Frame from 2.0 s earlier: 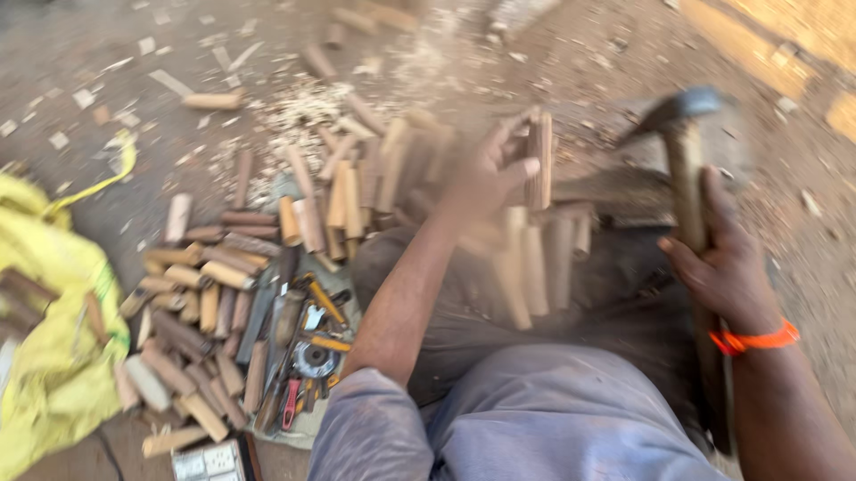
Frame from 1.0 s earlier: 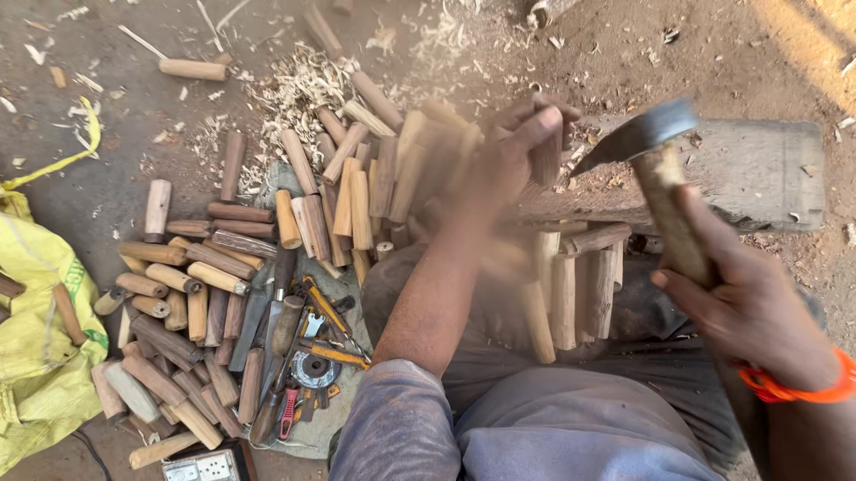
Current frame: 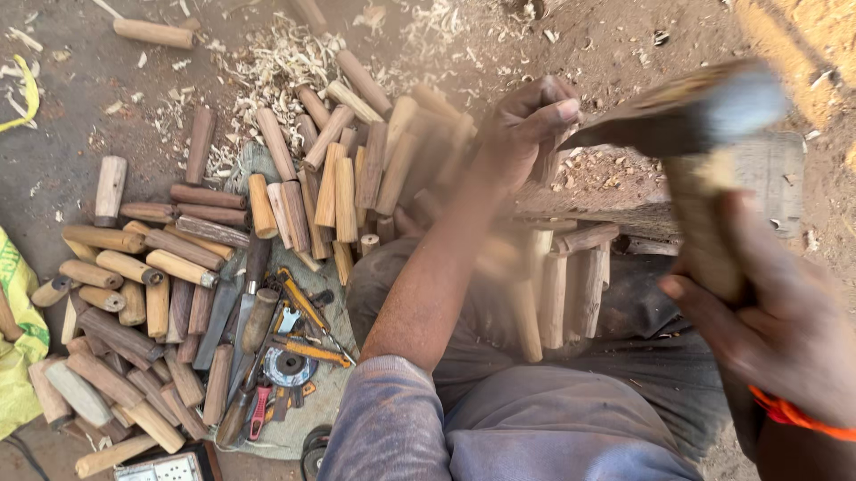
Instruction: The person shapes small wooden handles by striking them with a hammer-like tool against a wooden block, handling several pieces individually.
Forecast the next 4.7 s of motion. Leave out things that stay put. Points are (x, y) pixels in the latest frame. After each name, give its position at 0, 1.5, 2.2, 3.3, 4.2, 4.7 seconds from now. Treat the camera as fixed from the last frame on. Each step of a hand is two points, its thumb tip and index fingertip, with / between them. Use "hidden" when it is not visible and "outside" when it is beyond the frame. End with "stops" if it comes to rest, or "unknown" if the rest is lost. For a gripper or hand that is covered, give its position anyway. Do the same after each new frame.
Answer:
adze with wooden shaft: (712, 234) (670, 249) (670, 251) (658, 243) (676, 237) (673, 240)
reddish-brown wooden handle: (548, 138) (542, 148) (545, 136) (553, 139) (535, 144) (530, 140)
left hand: (577, 109)/(564, 125) (572, 109)/(549, 110) (557, 88)/(555, 114) (557, 108)/(565, 115) (548, 100)/(548, 122) (552, 64)/(536, 77)
right hand: (669, 287)/(712, 191) (647, 289)/(691, 206) (642, 286)/(688, 207) (638, 293)/(658, 197) (650, 286)/(685, 195) (657, 294)/(685, 212)

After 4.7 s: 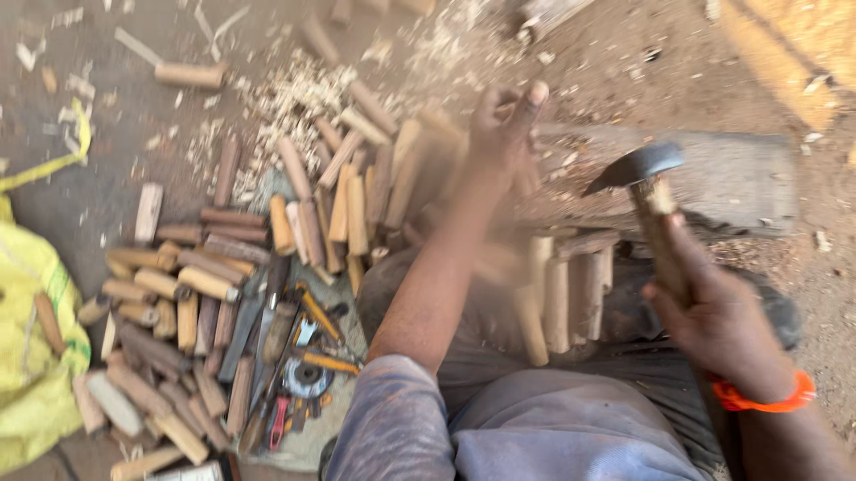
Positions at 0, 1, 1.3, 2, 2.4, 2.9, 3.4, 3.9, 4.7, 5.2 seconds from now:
adze with wooden shaft: (665, 247) (777, 225) (750, 218) (705, 227) (812, 224) (761, 218) (755, 216) (767, 215) (705, 228) (755, 223)
reddish-brown wooden handle: (523, 154) (596, 126) (594, 126) (597, 121) (593, 122) (595, 123) (590, 120) (583, 119) (589, 121) (588, 131)
left hand: (540, 83)/(527, 94) (615, 54)/(606, 62) (613, 54)/(605, 60) (613, 50)/(609, 51) (617, 71)/(604, 71) (611, 72)/(594, 35) (638, 62)/(607, 61) (622, 61)/(588, 67) (616, 37)/(607, 59) (616, 38)/(600, 58)
right hand: (651, 300)/(675, 220) (728, 292)/(776, 226) (701, 278)/(739, 219) (677, 271)/(715, 195) (743, 282)/(794, 210) (735, 283)/(752, 267) (717, 279)/(771, 203) (709, 276)/(764, 195) (673, 268)/(712, 193) (675, 274)/(716, 201)

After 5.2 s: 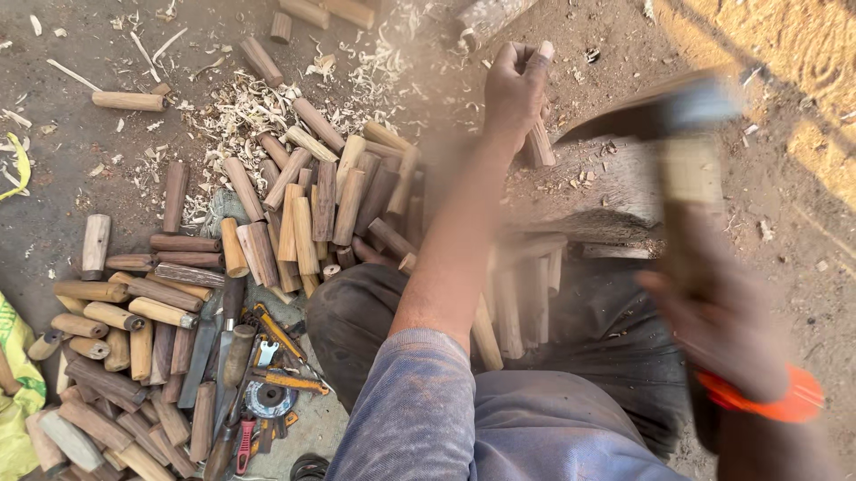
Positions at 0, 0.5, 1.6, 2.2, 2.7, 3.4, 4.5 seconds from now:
adze with wooden shaft: (694, 220) (692, 221) (667, 225) (783, 234) (627, 235) (647, 226) (847, 287)
left hand: (551, 45)/(540, 64) (552, 47)/(541, 62) (578, 63)/(551, 68) (566, 68)/(550, 69) (570, 67)/(550, 68) (572, 64)/(551, 66) (582, 61)/(555, 62)
right hand: (625, 276)/(655, 201) (646, 285)/(683, 207) (656, 282)/(684, 206) (710, 287)/(742, 271) (619, 280)/(640, 207) (629, 277)/(660, 201) (740, 316)/(770, 331)

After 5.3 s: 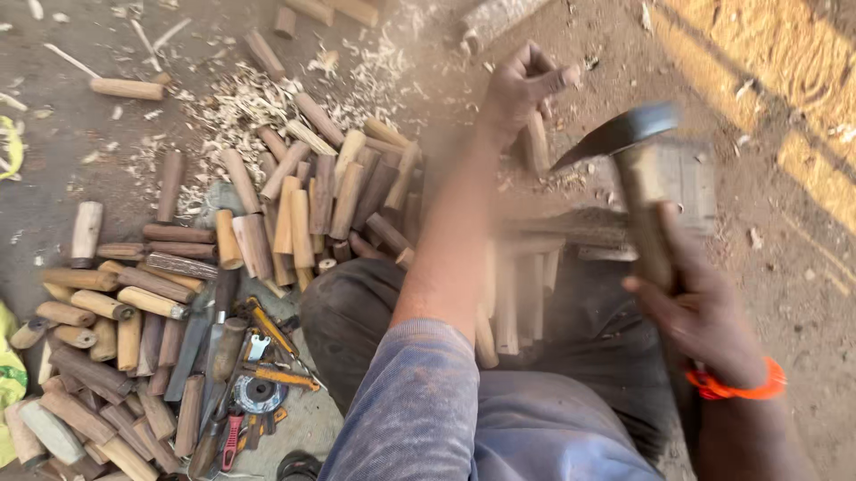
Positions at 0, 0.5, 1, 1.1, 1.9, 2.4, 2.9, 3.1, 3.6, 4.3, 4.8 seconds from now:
adze with wooden shaft: (650, 238) (646, 242) (731, 264) (735, 267) (638, 254) (643, 256) (607, 262) (648, 267) (624, 265) (624, 256) (653, 261)
reddish-brown wooden handle: (534, 136) (534, 136) (532, 140) (533, 140) (501, 162) (506, 167) (510, 163) (510, 163) (511, 162) (504, 161) (503, 168)
left hand: (571, 64)/(548, 66) (564, 69)/(550, 66) (577, 76)/(546, 72) (577, 77)/(545, 73) (533, 83)/(521, 96) (519, 128)/(521, 144) (525, 138)/(523, 149) (525, 140)/(526, 153) (525, 141)/(524, 152) (514, 134)/(514, 143) (512, 140)/(515, 150)
right hand: (633, 285)/(667, 207) (621, 283)/(654, 206) (676, 314)/(721, 253) (670, 315)/(756, 243) (626, 300)/(661, 231) (626, 293)/(653, 215) (597, 304)/(611, 217) (617, 310)/(652, 226) (604, 311)/(621, 229) (613, 310)/(633, 225) (634, 318)/(669, 231)

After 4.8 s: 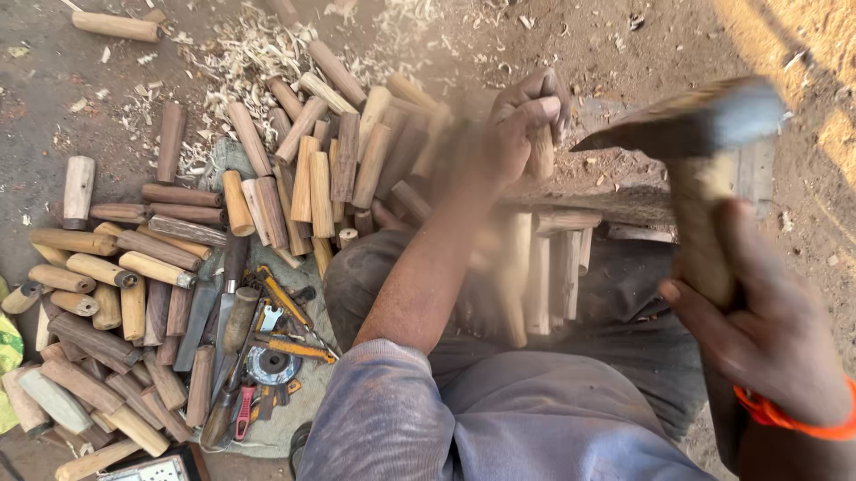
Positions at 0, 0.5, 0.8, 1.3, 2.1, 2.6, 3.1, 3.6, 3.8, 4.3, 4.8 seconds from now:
adze with wooden shaft: (706, 243) (707, 247) (646, 248) (671, 241) (674, 236) (687, 252) hidden hidden hidden hidden (720, 277)
reddish-brown wooden handle: (542, 136) (534, 143) (539, 136) (538, 141) (545, 128) (560, 121) (249, 142) hidden hidden hidden (37, 313)
left hand: (555, 105)/(557, 117) (546, 102)/(545, 128) (554, 90)/(556, 110) (559, 85)/(557, 123) (553, 70)/(559, 108) (600, 89)/(599, 95) (310, 158)/(298, 156) outside (238, 241)/(233, 225) (545, 290)/(544, 272) (530, 284)/(531, 282)
right hand: (676, 300)/(730, 212) (672, 290)/(725, 197) (632, 289)/(653, 205) (652, 286)/(690, 202) (642, 284)/(678, 197) (665, 284)/(717, 213) (430, 291)/(418, 217) (392, 306)/(368, 237) (406, 300)/(388, 231) (544, 253)/(571, 176) (692, 286)/(763, 222)

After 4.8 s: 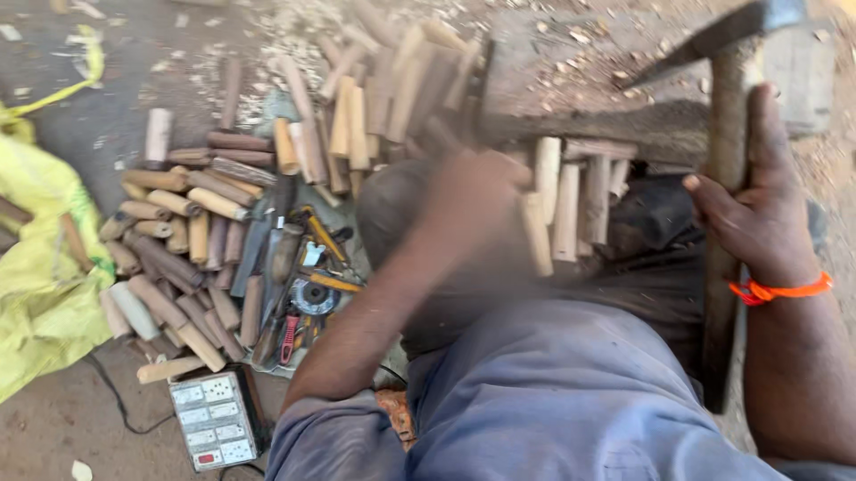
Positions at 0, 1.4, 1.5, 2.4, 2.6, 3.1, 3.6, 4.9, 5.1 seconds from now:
adze with wooden shaft: (726, 167) (697, 121) (693, 119) (685, 93) (724, 71) (661, 55) (630, 78) (664, 129) (656, 127)
pale yellow wooden handle: (536, 235) outside outside outside outside outside outside outside outside
left hand: (518, 189)/(520, 188) outside outside outside outside outside outside outside outside
right hand: (697, 184)/(768, 94) (662, 155)/(730, 63) (661, 162)/(728, 72) (674, 165)/(706, 67) (671, 139)/(716, 26) (636, 126)/(670, 17) (625, 138)/(645, 32) (641, 168)/(681, 82) (642, 172)/(673, 88)

